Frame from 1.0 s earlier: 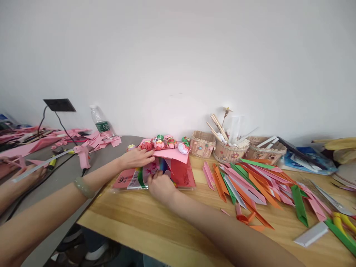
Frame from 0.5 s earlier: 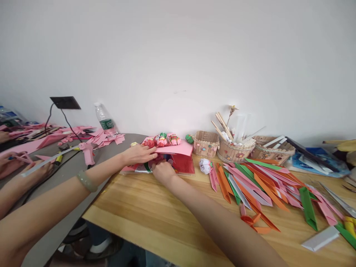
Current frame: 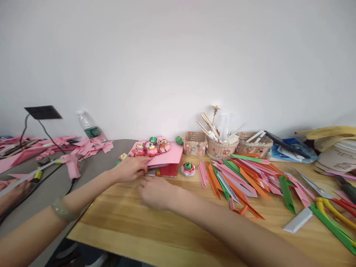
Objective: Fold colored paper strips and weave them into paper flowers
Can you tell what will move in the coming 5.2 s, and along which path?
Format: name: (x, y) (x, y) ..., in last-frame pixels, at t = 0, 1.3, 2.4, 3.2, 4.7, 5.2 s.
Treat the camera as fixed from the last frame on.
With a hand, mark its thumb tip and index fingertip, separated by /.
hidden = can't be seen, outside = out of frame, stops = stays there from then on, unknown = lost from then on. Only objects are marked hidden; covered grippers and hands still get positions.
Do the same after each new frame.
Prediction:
orange and pink paper flower: (243, 210) (244, 195) (245, 199) (248, 197) (249, 205) (249, 212)
left hand: (142, 169)/(145, 173) (246, 189)/(243, 182) (251, 188)/(246, 184) (255, 183)/(254, 182) (251, 188)/(246, 187) (252, 188)/(248, 190)
right hand: (141, 200)/(142, 192) (260, 181)/(253, 181) (251, 185)/(248, 185) (257, 193)/(255, 187) (252, 185)/(256, 191) (253, 183)/(256, 193)

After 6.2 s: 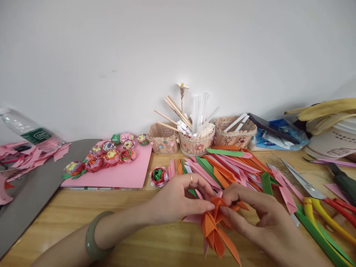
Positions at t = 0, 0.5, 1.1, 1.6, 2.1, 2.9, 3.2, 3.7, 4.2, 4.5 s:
orange and pink paper flower: (214, 222) (214, 217) (220, 206) (217, 199) (215, 197) (212, 192) (210, 185) (216, 196) (218, 204) (215, 201)
left hand: (216, 208)/(213, 201) (207, 202)/(209, 212) (215, 194)/(216, 194) (211, 197)/(215, 201) (208, 186)/(202, 189) (202, 178)/(196, 182) (195, 165)/(192, 172) (208, 187)/(206, 175) (215, 210)/(217, 194) (212, 197)/(210, 189)
right hand: (220, 206)/(223, 217) (225, 210)/(222, 217) (239, 204)/(231, 200) (214, 203)/(224, 224) (215, 202)/(227, 228) (217, 203)/(230, 229) (220, 206)/(227, 179) (221, 201)/(212, 183) (220, 212)/(224, 204) (223, 205)/(220, 207)

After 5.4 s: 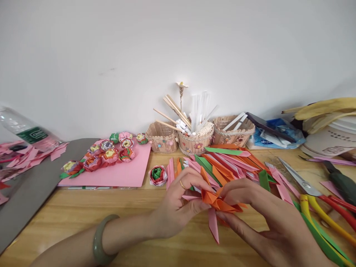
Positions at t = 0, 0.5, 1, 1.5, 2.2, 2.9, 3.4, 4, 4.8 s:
orange and pink paper flower: (215, 202) (211, 198) (212, 197) (216, 208) (217, 210) (216, 199) (215, 203) (217, 206) (217, 208)
left hand: (209, 204)/(213, 193) (207, 187)/(214, 187) (212, 188)/(213, 185) (221, 209)/(227, 195) (223, 222)/(226, 189) (210, 190)/(206, 178) (216, 199)/(214, 188) (218, 205)/(215, 201) (218, 209)/(215, 207)
right hand: (222, 208)/(223, 209) (222, 211)/(213, 210) (220, 206)/(214, 207) (213, 214)/(222, 203) (217, 221)/(226, 224) (239, 233)/(203, 224) (230, 222)/(223, 213) (232, 207)/(227, 208) (231, 205)/(232, 219)

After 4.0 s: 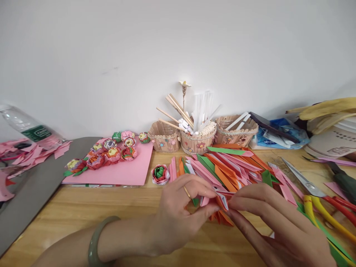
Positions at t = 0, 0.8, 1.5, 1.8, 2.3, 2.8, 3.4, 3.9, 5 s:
orange and pink paper flower: (221, 205) (220, 208) (219, 207) (219, 206) (219, 206) (219, 209) (216, 211) (216, 215) (218, 206)
left hand: (222, 204)/(219, 200) (222, 208)/(218, 206) (223, 207)/(220, 201) (224, 210)/(220, 201) (224, 208)/(220, 200) (224, 211)/(216, 205) (210, 204)/(214, 195) (220, 201)/(212, 196) (212, 194)/(215, 197)
right hand: (236, 206)/(231, 207) (235, 205)/(236, 218) (232, 205)/(234, 218) (230, 205)/(233, 216) (230, 205)/(233, 216) (230, 209)/(233, 219) (220, 198)/(225, 206) (220, 195)/(224, 203) (226, 199)/(220, 197)

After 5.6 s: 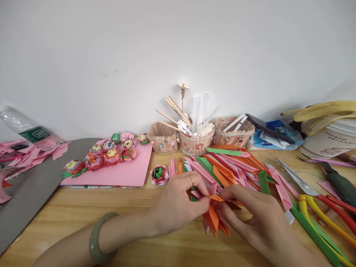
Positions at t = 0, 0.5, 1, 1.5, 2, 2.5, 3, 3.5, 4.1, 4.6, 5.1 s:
orange and pink paper flower: (214, 211) (216, 193) (214, 193) (213, 197) (213, 192) (215, 194) (212, 206) (215, 210) (218, 206) (220, 212) (218, 215)
left hand: (206, 198)/(206, 202) (211, 185)/(213, 185) (205, 185)/(213, 191) (202, 185)/(207, 191) (198, 181)/(205, 186) (198, 180)/(195, 180) (203, 189)/(202, 194) (222, 208)/(215, 194) (218, 202)/(212, 196) (219, 205)/(217, 200) (221, 205)/(213, 195)
right hand: (221, 201)/(221, 209) (232, 194)/(224, 190) (219, 191)/(228, 209) (221, 191)/(230, 208) (221, 192)/(229, 210) (234, 177)/(229, 182) (222, 193)/(218, 197) (224, 198)/(219, 203) (224, 200)/(222, 200) (226, 200)/(230, 212) (221, 200)/(228, 212)

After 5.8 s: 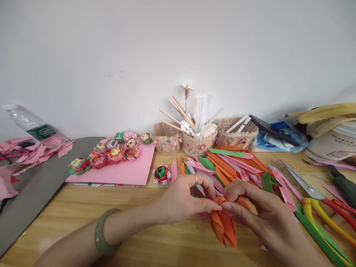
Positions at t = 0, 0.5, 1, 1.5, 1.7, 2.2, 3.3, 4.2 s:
orange and pink paper flower: (222, 217) (220, 221) (220, 208) (221, 212) (220, 210) (217, 206) (212, 193) (211, 194)
left hand: (225, 210)/(213, 201) (221, 203)/(217, 196) (215, 196)/(219, 201) (217, 198)/(217, 197) (218, 198)/(215, 200) (219, 191)/(221, 186) (203, 178)/(204, 183) (205, 169)/(201, 174)
right hand: (221, 198)/(229, 211) (220, 198)/(220, 205) (223, 198)/(220, 198) (226, 199)/(227, 208) (227, 198)/(224, 207) (234, 200)/(220, 201) (221, 191)/(233, 215) (213, 218)/(209, 175)

